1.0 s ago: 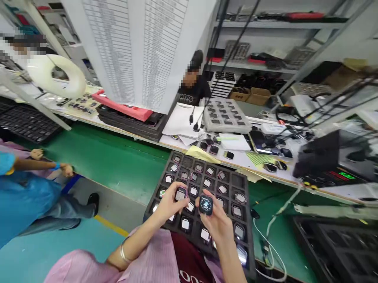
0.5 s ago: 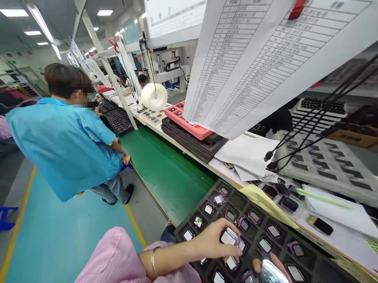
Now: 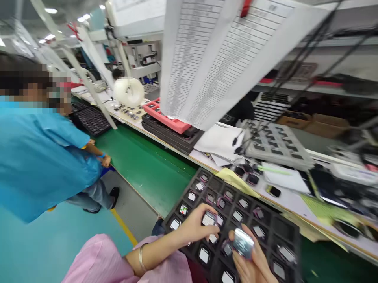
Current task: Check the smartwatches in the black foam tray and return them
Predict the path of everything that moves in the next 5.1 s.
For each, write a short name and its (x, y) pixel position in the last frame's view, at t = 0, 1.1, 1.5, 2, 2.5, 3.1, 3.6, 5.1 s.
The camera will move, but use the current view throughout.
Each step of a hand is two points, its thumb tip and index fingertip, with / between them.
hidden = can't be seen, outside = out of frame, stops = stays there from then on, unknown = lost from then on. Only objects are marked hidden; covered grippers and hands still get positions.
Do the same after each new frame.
purple smartwatch with white screen: (210, 220) (213, 234) (214, 237) (214, 237) (217, 239) (216, 239) (215, 236) (213, 235)
smartwatch with dark dial face: (243, 243) (245, 263) (247, 264) (246, 261) (252, 269) (256, 280) (257, 278) (245, 265)
left hand: (220, 231)/(215, 214) (214, 235)/(219, 224) (214, 239)/(221, 227) (220, 248)/(222, 229) (220, 247)/(222, 232) (219, 245)/(221, 231) (218, 243)/(220, 229) (214, 238)/(218, 227)
right hand: (248, 245)/(243, 229) (246, 269)/(245, 237) (247, 270)/(247, 238) (255, 270)/(249, 243) (262, 278)/(249, 247) outside/(253, 255) outside/(254, 256) (246, 269)/(245, 239)

